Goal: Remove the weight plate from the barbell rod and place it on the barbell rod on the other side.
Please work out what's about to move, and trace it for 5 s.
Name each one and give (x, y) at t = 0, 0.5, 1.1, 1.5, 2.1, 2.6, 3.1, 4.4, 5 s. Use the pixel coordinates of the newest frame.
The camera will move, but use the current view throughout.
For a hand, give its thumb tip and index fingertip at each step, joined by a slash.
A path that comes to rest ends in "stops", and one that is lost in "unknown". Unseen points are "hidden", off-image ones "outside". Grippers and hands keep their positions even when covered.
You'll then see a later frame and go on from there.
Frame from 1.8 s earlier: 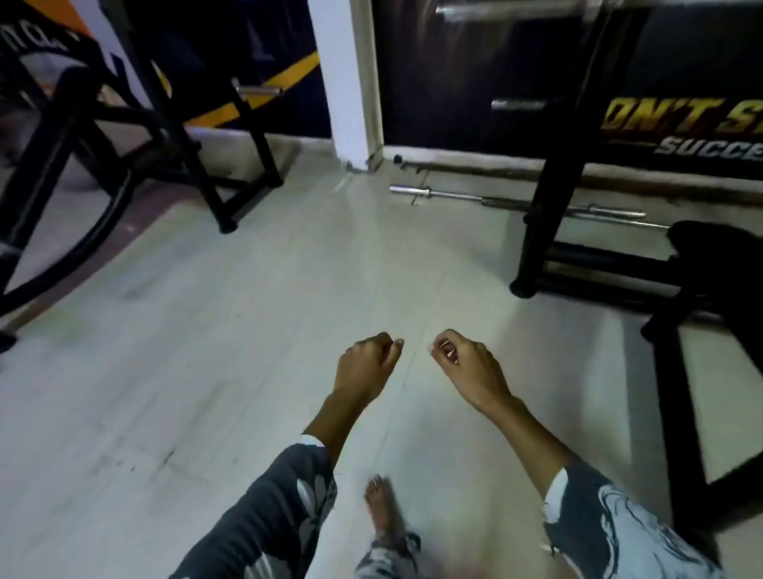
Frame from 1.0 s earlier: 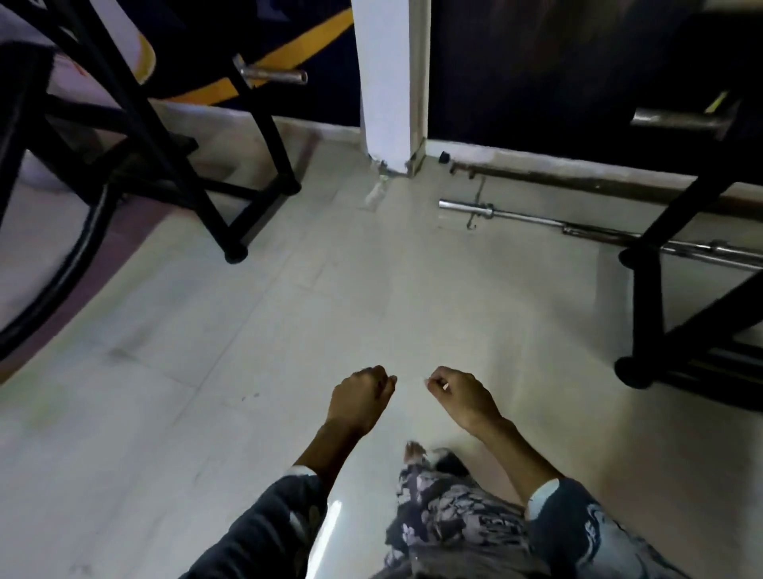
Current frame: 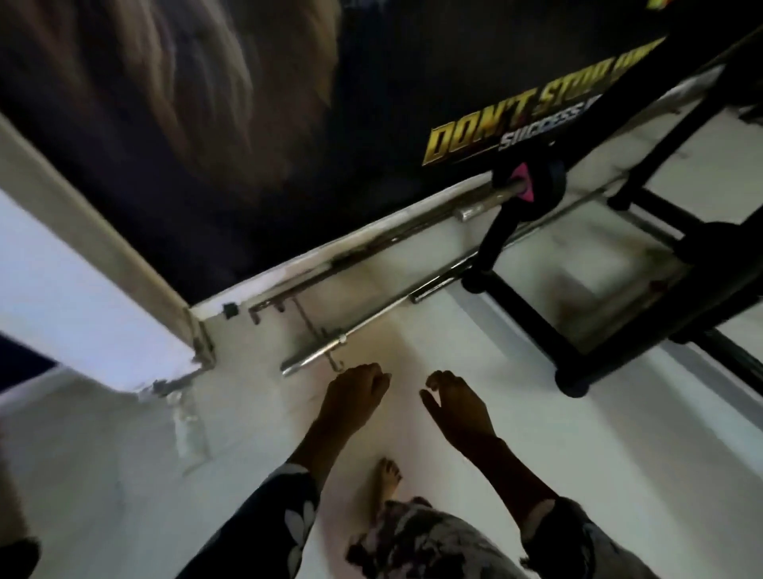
black weight plate with pink triangle: (525, 183) (525, 183) (522, 181) (522, 183) (497, 195) (435, 233) (561, 249) outside outside
left hand: (389, 372)/(378, 385) (442, 220)/(433, 230) (507, 169)/(501, 160) (511, 165)/(506, 152) (497, 168)/(495, 165) (435, 193)/(430, 199) (567, 170)/(552, 164) outside outside
right hand: (423, 387)/(429, 383) (466, 233)/(471, 241) (538, 174)/(563, 175) (537, 173)/(560, 183) (513, 184)/(523, 194) (452, 217)/(462, 225) (622, 214)/(633, 252) outside outside

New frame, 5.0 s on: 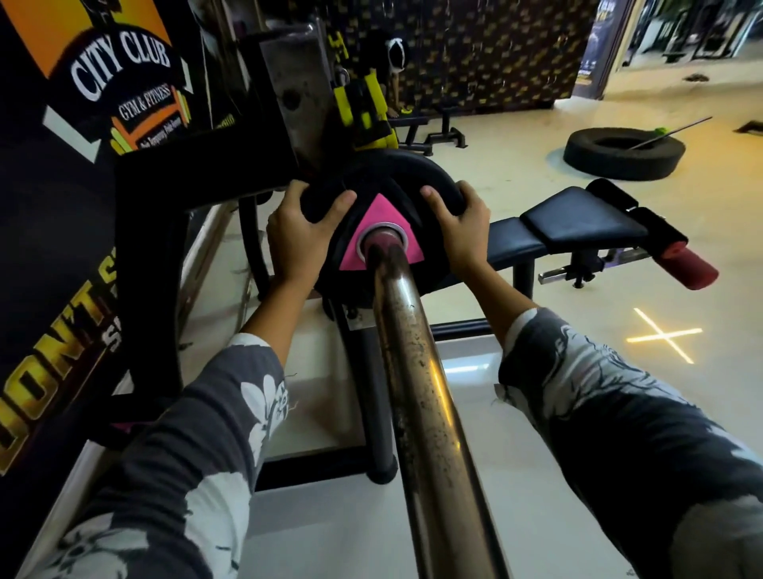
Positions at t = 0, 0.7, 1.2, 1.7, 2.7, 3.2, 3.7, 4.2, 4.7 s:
black weight plate with pink triangle: (383, 235) (376, 221) stops
black weight plate with pink triangle: (125, 423) (125, 423) (125, 423) (125, 423) (96, 507) outside outside outside outside
left hand: (351, 191)/(322, 198) outside/(387, 540) outside outside (72, 503)/(65, 500) outside outside outside outside/(330, 509)
right hand: (422, 189)/(434, 200) outside/(521, 529) outside outside (128, 493)/(150, 484) outside outside outside (599, 504)/(557, 471)

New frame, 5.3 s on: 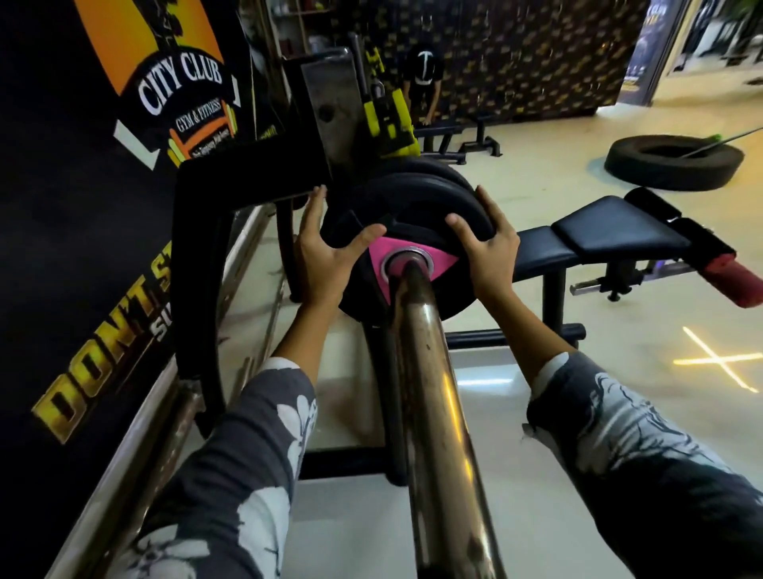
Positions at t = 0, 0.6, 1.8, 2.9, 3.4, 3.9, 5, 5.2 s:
black weight plate with pink triangle: (408, 253) (407, 245) (518, 378) hidden hidden hidden hidden hidden
left hand: (382, 221)/(327, 191) (369, 227)/(329, 198) outside outside outside outside (712, 127)/(708, 132) (673, 119)/(670, 123)
right hand: (447, 211)/(474, 188) (448, 210)/(471, 194) outside outside outside outside (719, 128)/(716, 132) (679, 119)/(675, 123)

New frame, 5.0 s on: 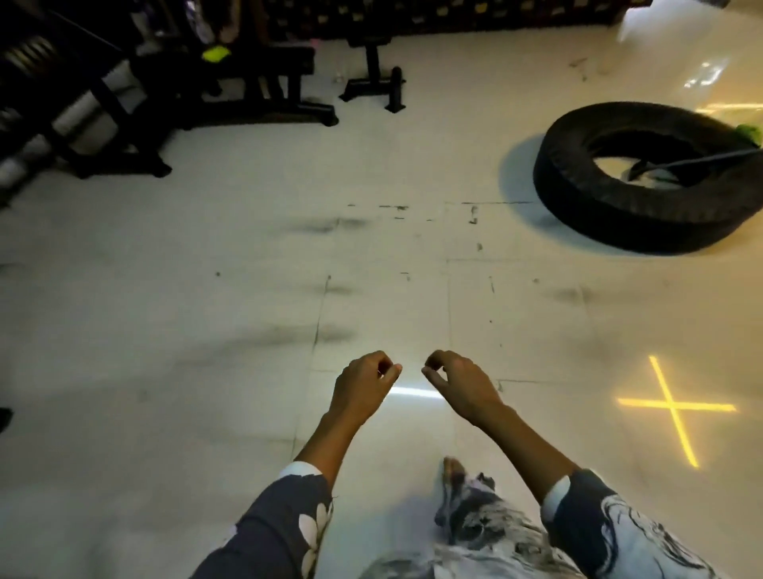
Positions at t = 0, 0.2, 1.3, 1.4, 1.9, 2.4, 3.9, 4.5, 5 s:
left hand: (397, 364)/(391, 372) (359, 270)/(355, 279) (155, 80)/(158, 87) (141, 79)/(145, 87) (40, 76)/(46, 83) outside outside outside outside
right hand: (423, 368)/(427, 368) (378, 272)/(381, 274) (173, 71)/(176, 77) (157, 70)/(160, 76) (52, 63)/(59, 70) outside outside outside outside

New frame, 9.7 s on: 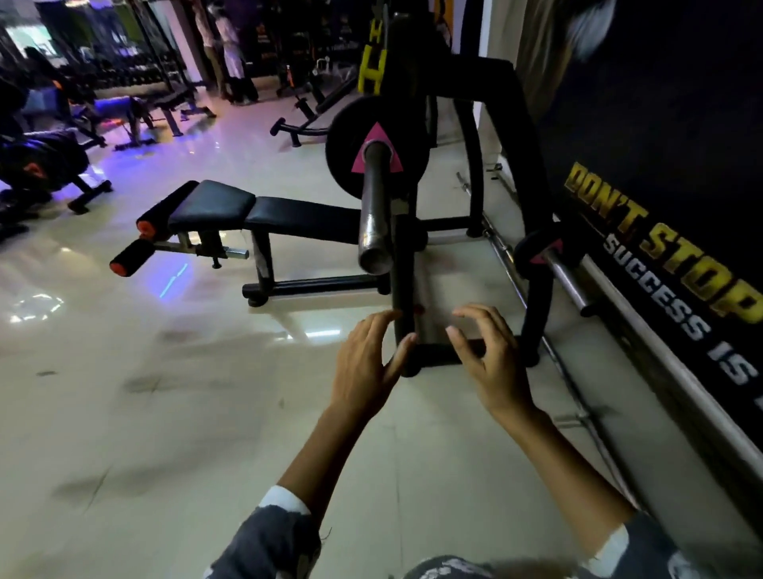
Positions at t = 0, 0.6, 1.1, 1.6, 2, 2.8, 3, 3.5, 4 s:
black weight plate with pink triangle: (547, 251) (547, 251) (547, 251) (549, 251) (580, 292) (539, 313) (432, 302) (378, 250) (378, 188)
left hand: (414, 335)/(401, 316) (587, 330)/(572, 325) (570, 263)/(558, 256) (551, 238)/(538, 235) (581, 281)/(557, 287) (530, 294)/(492, 298) (416, 278)/(380, 285) (351, 217)/(335, 213) (357, 157)/(339, 136)
right hand: (451, 325)/(451, 315) (624, 327)/(625, 326) (617, 254)/(618, 251) (565, 235)/(570, 245) (602, 272)/(612, 278) (577, 270)/(607, 280) (469, 252)/(482, 268) (397, 204)/(426, 225) (400, 145)/(416, 135)

